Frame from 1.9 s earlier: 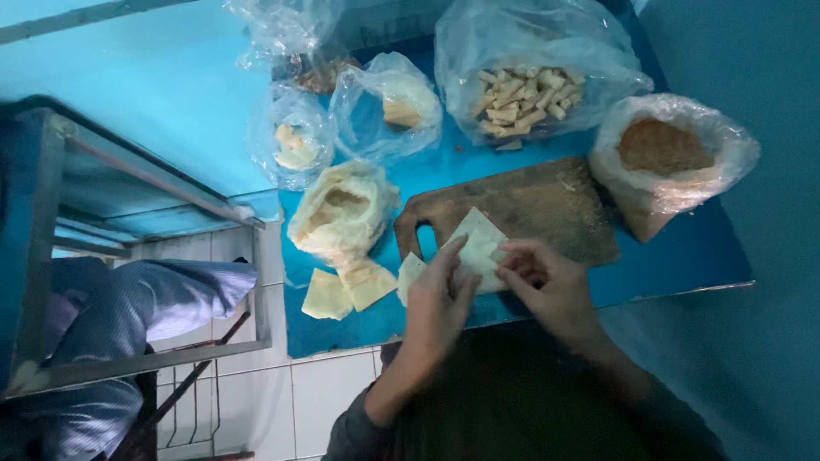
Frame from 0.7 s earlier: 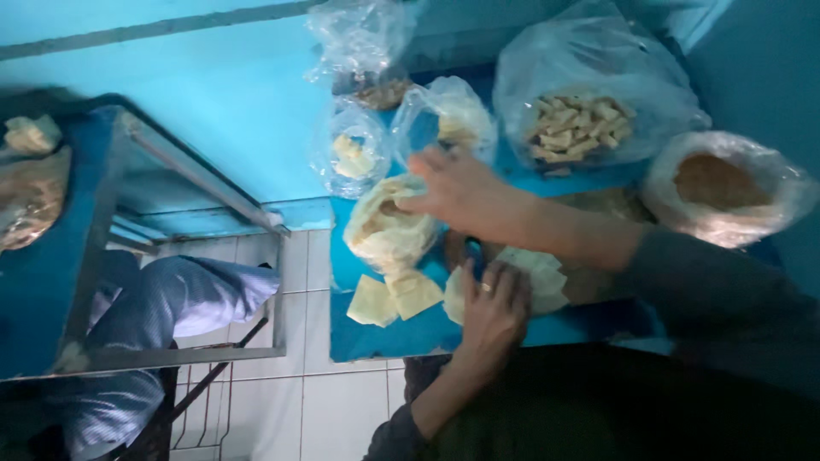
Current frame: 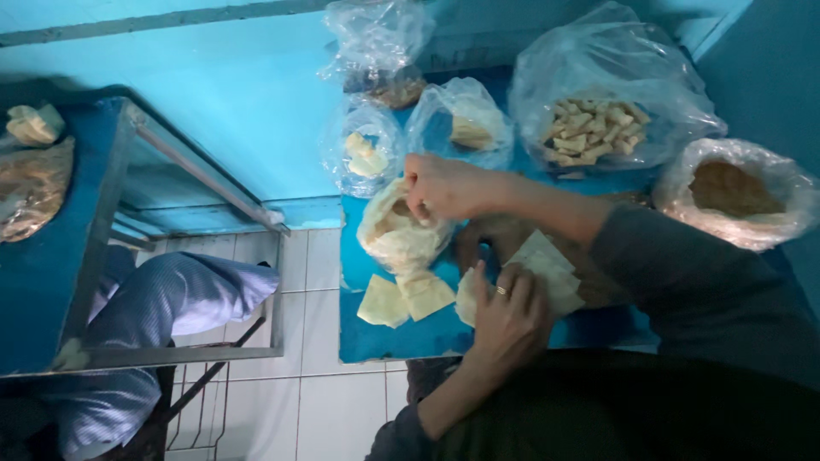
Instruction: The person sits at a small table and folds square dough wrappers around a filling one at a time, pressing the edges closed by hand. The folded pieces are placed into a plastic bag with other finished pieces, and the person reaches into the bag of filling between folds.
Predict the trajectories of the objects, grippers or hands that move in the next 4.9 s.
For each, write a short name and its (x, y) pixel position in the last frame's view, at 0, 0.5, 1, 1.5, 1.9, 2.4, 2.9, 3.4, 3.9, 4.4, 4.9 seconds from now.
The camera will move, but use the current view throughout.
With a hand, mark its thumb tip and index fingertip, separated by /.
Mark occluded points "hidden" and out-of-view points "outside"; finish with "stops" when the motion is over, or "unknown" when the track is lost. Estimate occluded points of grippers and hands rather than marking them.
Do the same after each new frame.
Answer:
square dough wrapper: (561, 292) (561, 292) (561, 292) (561, 292) (561, 292) (561, 292) (561, 292) (561, 292) (524, 295) stops
left hand: (549, 313)/(540, 279) (536, 318)/(528, 282) (531, 315)/(524, 281) (528, 317)/(523, 283) (515, 308)/(513, 291) (517, 310)/(510, 289) (481, 318)/(473, 307) (497, 308)/(488, 294) (501, 305)/(497, 300) (482, 303)/(476, 291) (487, 305)/(481, 293)
right hand: (431, 219)/(427, 222) (566, 265)/(533, 252) (556, 274)/(526, 244) (564, 305)/(530, 281) (648, 227)/(636, 200) (686, 193)/(689, 158) (702, 217)/(700, 179) (565, 273)/(575, 249) (541, 313)/(536, 289) (733, 196)/(735, 164) (699, 206)/(694, 172)

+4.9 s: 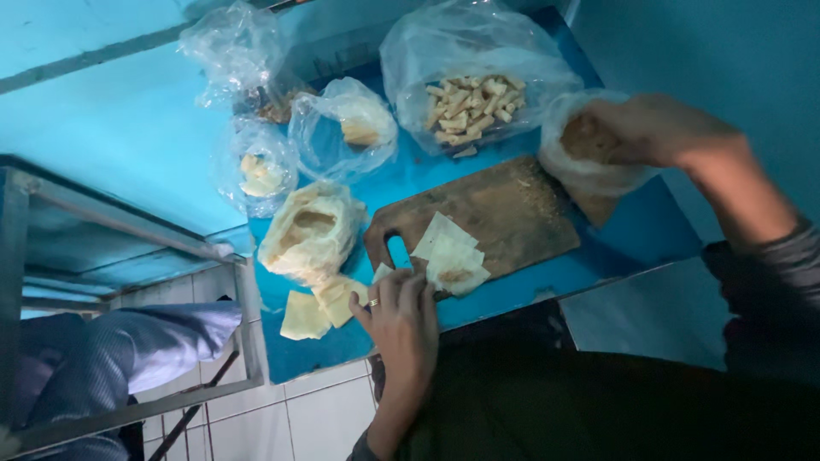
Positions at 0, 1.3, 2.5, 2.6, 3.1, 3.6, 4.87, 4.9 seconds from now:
left hand: (429, 288)/(421, 278) (433, 289)/(428, 277) (440, 294)/(440, 276) (438, 298)/(441, 271) (450, 283)/(444, 275) (449, 289)/(444, 278) stops
right hand: (604, 150)/(594, 119) (494, 285)/(490, 261) (481, 286)/(481, 257) (479, 285)/(478, 255) (470, 281)/(470, 260) (500, 293)/(501, 263) (477, 293)/(468, 266) (478, 294)/(468, 267)

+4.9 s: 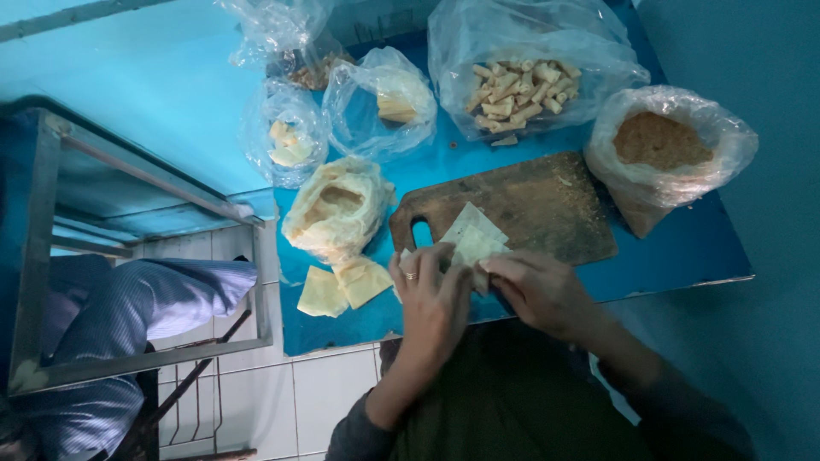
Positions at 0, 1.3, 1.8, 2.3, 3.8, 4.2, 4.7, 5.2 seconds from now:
square dough wrapper: (478, 274) (471, 246) (470, 254) (469, 255) (484, 213) (493, 214) (476, 249) (467, 262)
left hand: (466, 282)/(464, 269) (464, 268)/(465, 261) (468, 261)/(463, 255) (462, 263)/(463, 250) (473, 262)/(465, 236) (468, 266)/(463, 250) (483, 269)/(472, 241) (468, 276)/(464, 261)
right hand: (496, 288)/(491, 261) (492, 259)/(489, 228) (483, 259)/(485, 243) (484, 259)/(487, 242) (478, 204)/(483, 181) (489, 221)/(489, 186) (494, 261)/(498, 216) (484, 278)/(496, 228)

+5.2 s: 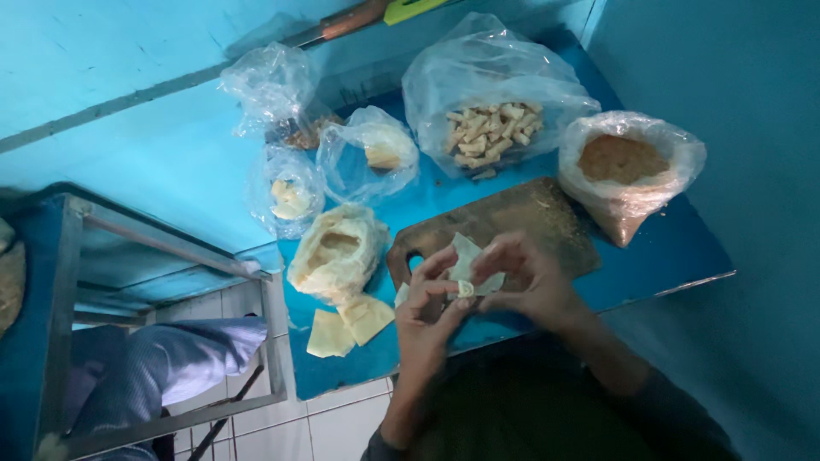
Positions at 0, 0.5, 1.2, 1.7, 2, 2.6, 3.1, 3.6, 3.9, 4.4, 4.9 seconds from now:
square dough wrapper: (466, 289) (476, 306) (478, 306) (476, 306) (467, 301) (468, 302) (464, 292) hidden hidden hidden hidden
left hand: (469, 303)/(463, 289) (464, 311)/(461, 295) (468, 313)/(459, 290) (475, 312)/(464, 291) (466, 305)/(453, 284) (466, 308)/(457, 295) (459, 299)/(445, 281) (453, 296)/(441, 287) (454, 294)/(445, 290) stops
right hand: (485, 304)/(490, 254) (487, 293)/(478, 258) (491, 299)/(478, 269) (489, 307)/(479, 274) (482, 299)/(479, 263) (477, 308)/(473, 282) (472, 292)/(462, 249) (621, 145)/(627, 100) (633, 164)/(619, 133) (615, 165)/(616, 137) (474, 291)/(473, 276)

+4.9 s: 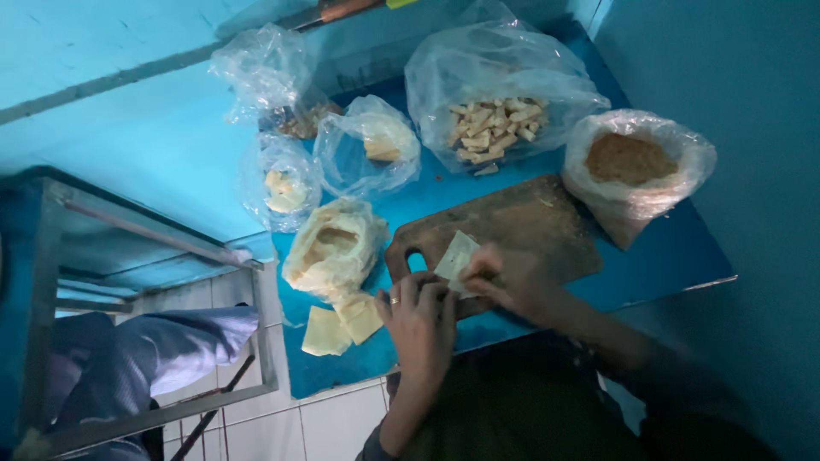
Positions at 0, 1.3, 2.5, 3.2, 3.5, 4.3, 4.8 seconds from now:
left hand: (452, 295)/(444, 289) (455, 290)/(460, 263) (459, 283)/(456, 274) (458, 271)/(453, 259) (457, 269)/(459, 255) (462, 266)/(458, 248) (459, 273)/(457, 261)
right hand: (471, 287)/(471, 272) (504, 277)/(504, 251) (477, 286)/(473, 271) (473, 268)/(469, 253) (478, 268)/(469, 247) (477, 261)/(471, 247) (476, 263)/(476, 252)

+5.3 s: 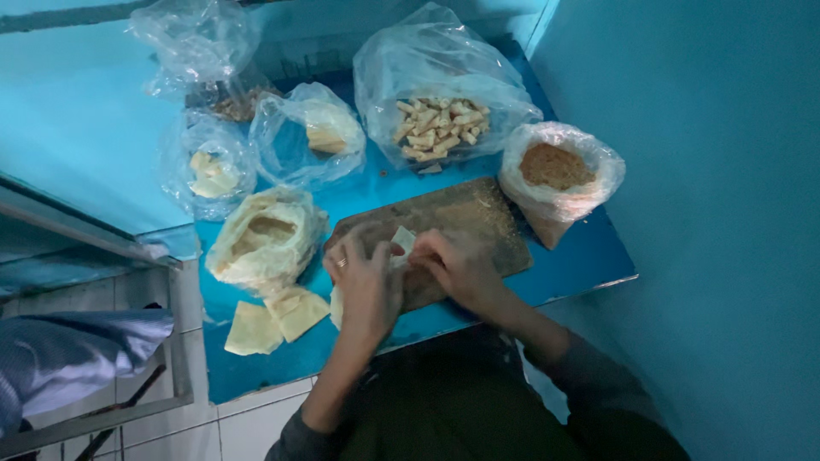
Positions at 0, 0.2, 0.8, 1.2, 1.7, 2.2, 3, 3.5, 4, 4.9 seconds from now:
square dough wrapper: (402, 255) (404, 251) (405, 247) (406, 248) (407, 238) (406, 228) hidden hidden hidden hidden
left hand: (399, 273)/(398, 253) (399, 280)/(397, 258) (402, 270)/(399, 250) (404, 280)/(400, 256) (397, 289)/(405, 271) (402, 293)/(405, 272) (383, 272)/(375, 260) (382, 275)/(373, 268) (386, 269)/(379, 263) (401, 266)/(399, 245)
right hand: (419, 262)/(419, 252) (414, 257)/(419, 241) (415, 258)/(418, 248) (415, 252)/(417, 241) (410, 236)/(407, 226) (411, 232)/(403, 206) (529, 178)/(524, 164) (541, 168)/(547, 150) (410, 280)/(398, 255) (431, 266)/(428, 232)

